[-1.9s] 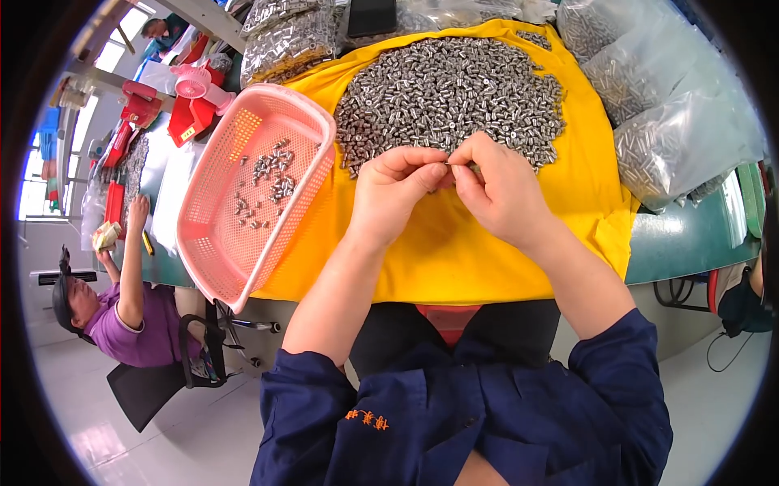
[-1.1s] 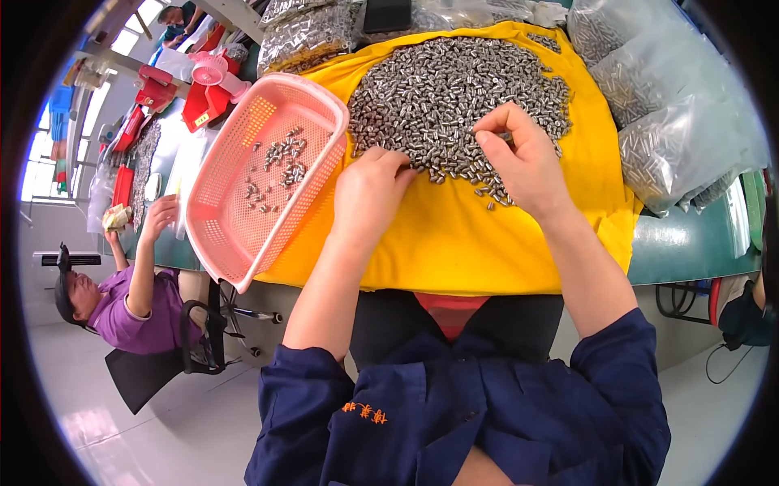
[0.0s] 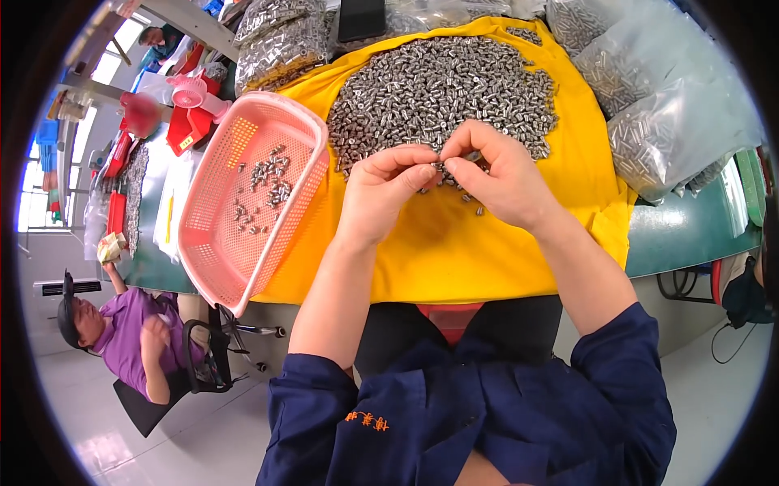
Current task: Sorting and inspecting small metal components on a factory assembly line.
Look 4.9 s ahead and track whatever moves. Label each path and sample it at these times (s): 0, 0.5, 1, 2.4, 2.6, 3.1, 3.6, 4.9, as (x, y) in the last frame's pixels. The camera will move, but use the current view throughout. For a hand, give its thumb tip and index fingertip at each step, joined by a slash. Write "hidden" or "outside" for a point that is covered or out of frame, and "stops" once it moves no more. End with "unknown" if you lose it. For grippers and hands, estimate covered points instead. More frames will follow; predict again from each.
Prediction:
thin metal gauge pin: (441, 162) (437, 164) (452, 156) (461, 130) (454, 136) (445, 159) (438, 169) (439, 166)
small silver metal sleeve: hidden hidden hidden hidden (413, 180) (431, 166) stops
left hand: (425, 168)/(429, 153) (431, 172)/(434, 155) (430, 169)/(434, 158) (358, 180)/(353, 166) (406, 186)/(404, 177) (425, 173)/(425, 160) (431, 174)/(431, 160) (427, 167)/(432, 156)
right hand: (455, 163)/(452, 158) (451, 166)/(456, 161) (465, 158)/(464, 153) (468, 137)/(469, 133) (464, 140)/(466, 136) (458, 157)/(455, 154) (453, 169)/(452, 166) (453, 166)/(451, 162)

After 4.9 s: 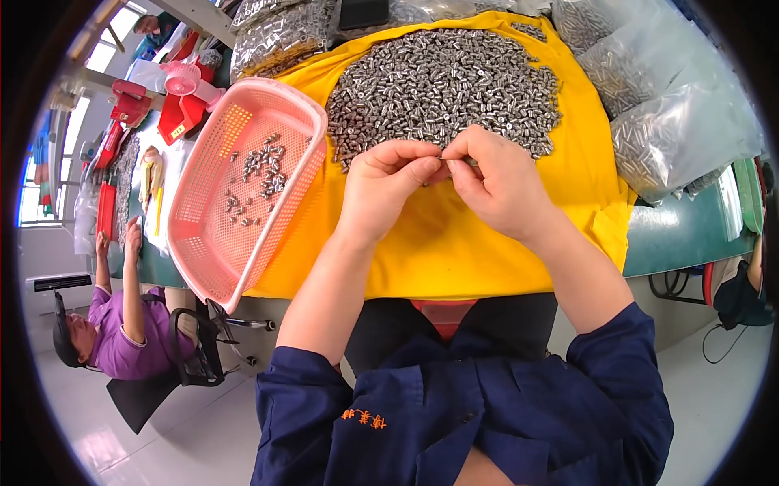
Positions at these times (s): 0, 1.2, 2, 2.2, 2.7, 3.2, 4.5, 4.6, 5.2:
thin metal gauge pin: (442, 158) (466, 130) (451, 159) (445, 156) (445, 144) (446, 151) (459, 124) (456, 130) (444, 156)
small silver metal sleeve: hidden (424, 164) (447, 161) (441, 159) (419, 138) (440, 150) hidden hidden hidden
small silver metal sleeve: hidden hidden hidden hidden hidden hidden (428, 172) (429, 151) (438, 157)
left hand: (428, 159)/(434, 148) (420, 171)/(418, 166) (438, 164)/(438, 154) (435, 165)/(435, 155) (407, 142)/(415, 131) (426, 151)/(434, 142) (425, 174)/(421, 171) (431, 162)/(430, 151) (434, 164)/(433, 149)
right hand: (456, 159)/(455, 154) (471, 132)/(469, 129) (460, 160)/(465, 152) (457, 160)/(460, 153) (461, 148)/(455, 139) (459, 154)/(458, 150) (470, 130)/(469, 126) (465, 134)/(465, 130) (457, 158)/(455, 154)

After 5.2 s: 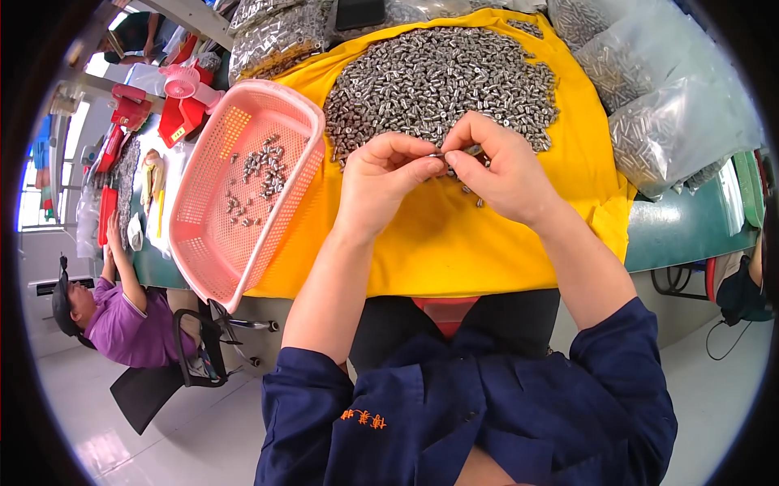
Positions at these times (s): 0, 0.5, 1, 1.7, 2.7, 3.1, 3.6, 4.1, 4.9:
thin metal gauge pin: (442, 154) (444, 151) (446, 149) (439, 154) (444, 149) (455, 126) (451, 128) (534, 70) (516, 70)
small silver metal sleeve: (436, 156) (441, 155) (431, 144) (432, 150) (439, 149) (263, 152) hidden hidden hidden
left hand: (432, 163)/(431, 148) (435, 159)/(438, 151) (416, 148)/(425, 136) (416, 147)/(425, 146) (432, 155)/(437, 142) (273, 160)/(264, 142) (427, 182)/(426, 173) (518, 198)/(521, 188) (423, 128)/(425, 113)
right hand: (455, 156)/(453, 152) (454, 157)/(456, 152) (459, 150)/(458, 144) (456, 156)/(452, 149) (456, 154)/(459, 151) (469, 130)/(471, 127) (462, 133)/(462, 128) (539, 73)/(536, 71) (520, 75)/(519, 73)

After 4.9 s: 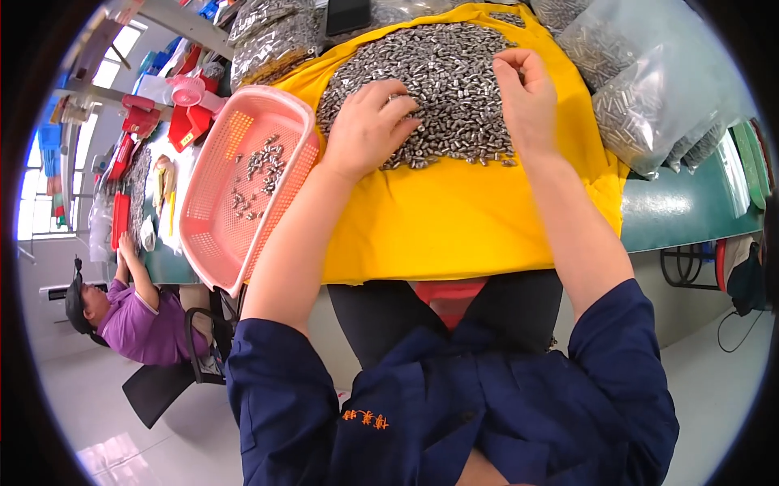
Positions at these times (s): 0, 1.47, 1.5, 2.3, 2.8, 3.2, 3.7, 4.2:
thin metal gauge pin: (493, 57) (426, 134) (426, 134) (431, 125) (435, 120) (431, 132) (448, 101) (448, 96)
small silver metal sleeve: hidden (415, 135) (415, 135) (431, 135) (418, 124) (428, 134) (355, 116) hidden
left hand: (410, 119)/(410, 106) (417, 142)/(413, 123) (418, 144)/(414, 125) (426, 140)/(430, 130) (411, 129)/(414, 120) (417, 137)/(421, 126) (350, 127)/(345, 115) (387, 174)/(379, 169)
right hand: (496, 61)/(496, 60) (440, 134)/(435, 130) (440, 134)/(435, 131) (440, 138)/(442, 132) (446, 123)/(445, 119) (443, 133)/(441, 128) (454, 107)/(453, 108) (455, 100)/(455, 99)

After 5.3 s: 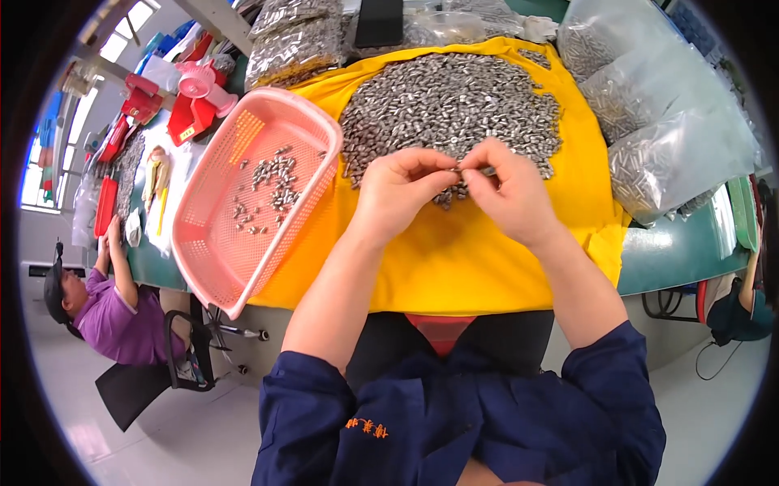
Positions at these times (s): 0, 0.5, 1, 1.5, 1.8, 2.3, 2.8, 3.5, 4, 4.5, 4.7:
thin metal gauge pin: (460, 170) (460, 165) (461, 161) (459, 168) (477, 149) (481, 142) (467, 150) (455, 168) stops
small silver metal sleeve: (454, 170) (452, 163) (446, 156) (453, 168) (423, 146) hidden hidden hidden hidden hidden hidden
small silver metal sleeve: hidden hidden hidden hidden hidden hidden (438, 174) (449, 165) (446, 175) (442, 156) (448, 163)
left hand: (449, 176)/(450, 164) (439, 165)/(442, 156) (432, 158)/(439, 148) (444, 169)/(451, 158) (410, 153)/(410, 139) (380, 163)/(378, 136) (432, 178)/(433, 167) (439, 164)/(443, 158) (444, 180)/(449, 165) (431, 161)/(439, 147) (436, 164)/(443, 152)
right hand: (470, 175)/(470, 169) (477, 165)/(481, 160) (472, 166)/(471, 161) (473, 173)/(472, 168) (486, 154)/(485, 151) (486, 149)/(485, 146) (475, 156)/(476, 153) (466, 175)/(469, 171) (464, 176)/(467, 175) (470, 169)/(470, 163) (469, 170)/(469, 164)

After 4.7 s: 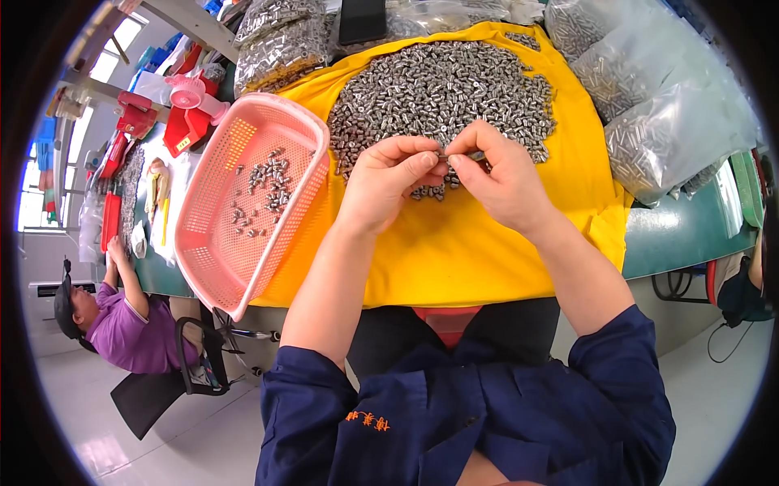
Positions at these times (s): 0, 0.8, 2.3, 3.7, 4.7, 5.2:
thin metal gauge pin: (444, 157) (457, 134) (442, 170) (438, 165) (461, 138) (453, 146)
small silver metal sleeve: (438, 153) (262, 174) hidden hidden hidden hidden
left hand: (425, 155)/(432, 143) (268, 179)/(259, 165) (429, 172)/(432, 162) (423, 167)/(426, 157) (358, 193)/(356, 176) (398, 175)/(402, 165)
right hand: (459, 158)/(459, 152) (470, 133)/(467, 131) (453, 170)/(454, 163) (452, 170)/(453, 164) (467, 144)/(467, 139) (462, 151)/(461, 146)

